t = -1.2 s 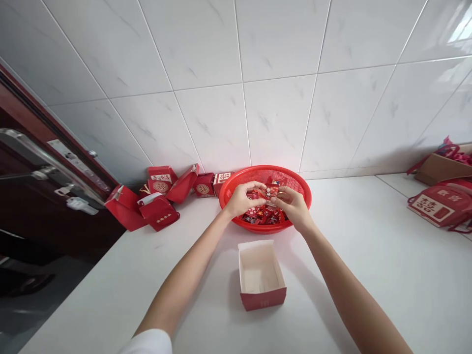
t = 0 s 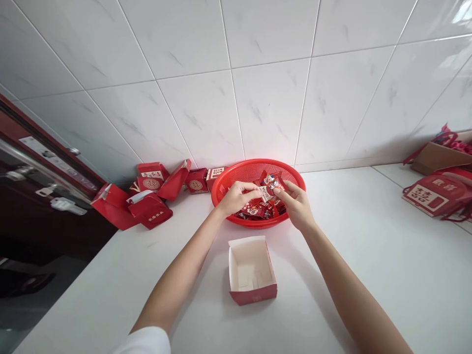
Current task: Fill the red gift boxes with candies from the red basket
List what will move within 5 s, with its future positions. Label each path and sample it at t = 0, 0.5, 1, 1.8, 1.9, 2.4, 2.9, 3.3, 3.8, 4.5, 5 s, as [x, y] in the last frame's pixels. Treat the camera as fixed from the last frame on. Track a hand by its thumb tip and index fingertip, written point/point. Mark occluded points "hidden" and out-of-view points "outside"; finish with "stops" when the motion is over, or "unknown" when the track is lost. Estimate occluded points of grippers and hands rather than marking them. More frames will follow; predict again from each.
cream candy with dark red pattern: [265, 195] [269, 185] [269, 184] [263, 198] [263, 198] [260, 196] [258, 194] [264, 191] [266, 186] [268, 185] [271, 184]
left hand: [264, 192]/[259, 202] [251, 192]/[259, 195] [252, 220]/[260, 213] [250, 191]/[249, 189] [251, 191]/[250, 190] [259, 184]/[264, 196] [264, 200]/[261, 189] [250, 202]/[250, 199] [241, 220]/[249, 210] [240, 191]/[244, 180] [244, 192]/[244, 188]
right hand: [272, 187]/[271, 186] [275, 185]/[275, 188] [276, 184]/[277, 188] [265, 194]/[266, 192] [263, 196]/[263, 193] [263, 196]/[265, 196] [265, 193]/[268, 195] [271, 189]/[275, 191] [273, 187]/[274, 186] [273, 187]/[276, 186] [277, 187]/[279, 185]

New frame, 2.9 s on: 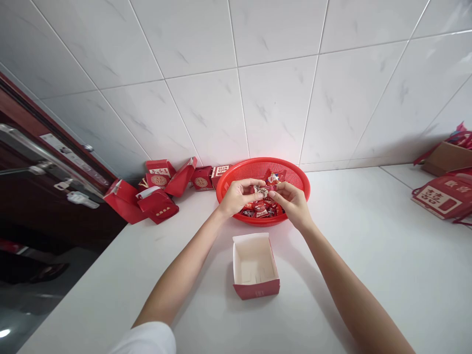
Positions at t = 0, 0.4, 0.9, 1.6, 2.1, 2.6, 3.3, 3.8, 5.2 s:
cream candy with dark red pattern: [262, 192] [268, 188] [270, 184] [272, 183] [275, 182] [278, 179] [271, 183] [273, 180] [269, 182]
pink-red dotted candy packet: hidden hidden hidden [252, 189] [255, 188] [250, 195] [263, 194] [265, 190] [266, 194]
left hand: [268, 198]/[265, 187] [254, 200]/[254, 197] [245, 217]/[253, 207] [245, 189]/[248, 178] [248, 190]/[248, 186] [252, 180]/[245, 192] [270, 184]/[263, 191] [267, 180]/[265, 189] [265, 184]/[261, 189]
right hand: [269, 191]/[272, 193] [275, 187]/[279, 189] [277, 185]/[278, 184] [277, 185]/[280, 184] [281, 185]/[283, 184] [282, 183]/[279, 176] [270, 190]/[273, 198] [272, 187]/[275, 195] [274, 186]/[274, 180]

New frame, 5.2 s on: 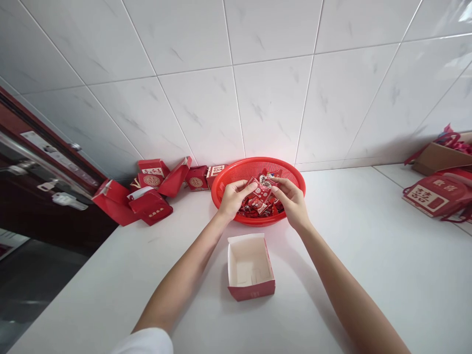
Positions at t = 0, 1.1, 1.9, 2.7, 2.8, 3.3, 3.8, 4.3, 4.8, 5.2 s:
pink-red dotted candy packet: [262, 194] [274, 184] [274, 185] [276, 184] stops
small orange-red candy: hidden hidden hidden hidden hidden hidden hidden [241, 191] [242, 193] [264, 189]
left hand: [261, 184]/[257, 189] [245, 202]/[244, 198] [252, 191]/[252, 184] [254, 189]/[251, 190] [253, 187]/[249, 190] [237, 182]/[235, 179] [232, 195]/[238, 193] [237, 202]/[236, 207] [244, 206]/[244, 201] [266, 188]/[263, 185]
right hand: [270, 186]/[270, 180] [280, 179]/[280, 176] [269, 192]/[273, 178] [270, 191]/[274, 179] [270, 191]/[274, 179] [270, 191]/[274, 180] [271, 191]/[274, 180] [272, 190]/[276, 178] stops

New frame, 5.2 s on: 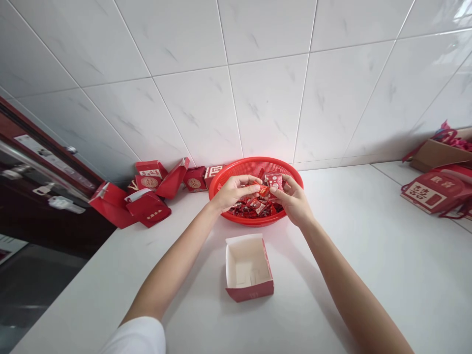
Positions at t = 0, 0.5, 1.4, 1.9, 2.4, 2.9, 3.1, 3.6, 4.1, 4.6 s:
cream candy with dark red pattern: hidden [270, 180] [289, 171] [296, 168] [302, 165] [287, 170] [281, 174] [271, 179] [276, 175] [275, 175]
pink-red dotted candy packet: [274, 182] [280, 184] [300, 176] [315, 171] [316, 172] [300, 176] [295, 178] [284, 187] [289, 181] [290, 181]
small orange-red candy: [261, 189] [267, 187] [285, 177] [299, 172] [297, 173] [280, 178] [275, 182] [267, 188] [272, 184] [270, 184]
white candy packet with colorful print: hidden hidden hidden hidden [272, 170] [253, 187] [250, 190] [249, 182] [249, 184] [250, 188]
left hand: [263, 189]/[260, 185] [273, 190]/[265, 185] [280, 171]/[277, 173] [281, 184]/[288, 181] [268, 170]/[269, 172] [256, 182]/[253, 179] [249, 183]/[249, 177] [258, 191]/[247, 174] [259, 193]/[252, 186] [263, 199]/[249, 181]
right hand: [270, 187]/[273, 177] [269, 189]/[272, 177] [287, 178]/[291, 174] [299, 173]/[304, 174] [300, 171]/[304, 172] [284, 178]/[287, 174] [280, 182]/[282, 177] [269, 189]/[269, 186] [275, 187]/[275, 184] [274, 185]/[274, 179]

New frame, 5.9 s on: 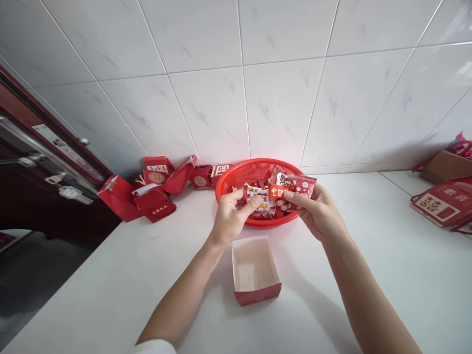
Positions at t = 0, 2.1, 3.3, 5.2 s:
open red gift box with white interior: [255, 271] [255, 271] [247, 276] [249, 266]
cream candy with dark red pattern: [284, 181] [274, 195] [249, 274] hidden
pink-red dotted candy packet: [302, 187] [297, 199] [288, 276] [289, 269]
small orange-red candy: [277, 193] [268, 213] hidden hidden
white candy packet with colorful print: [258, 200] [244, 278] stops
left hand: [267, 197]/[265, 199] [258, 231]/[259, 226] [237, 264]/[249, 275] [248, 270]/[251, 276]
right hand: [283, 192]/[286, 191] [275, 210]/[277, 188] [285, 297]/[265, 308] [284, 283]/[270, 291]

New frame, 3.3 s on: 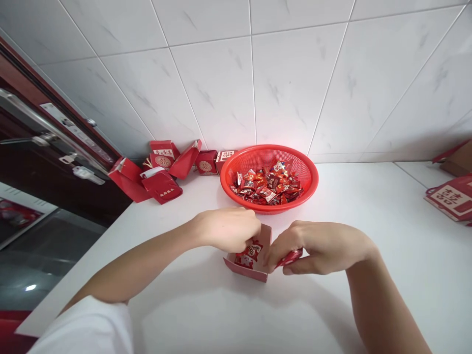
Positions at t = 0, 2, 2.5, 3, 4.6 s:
open red gift box with white interior: [249, 255] [252, 246] [250, 244] [250, 244] hidden
cream candy with dark red pattern: [252, 252] hidden [261, 245] stops
pink-red dotted candy packet: [290, 258] [291, 251] [284, 208] [270, 208] [265, 217]
left hand: [240, 244]/[252, 255] [251, 250]/[253, 256] unknown
right hand: [286, 276]/[266, 285] [286, 263]/[272, 270] [283, 215]/[275, 204] [273, 210]/[266, 204] [268, 221]/[266, 217]

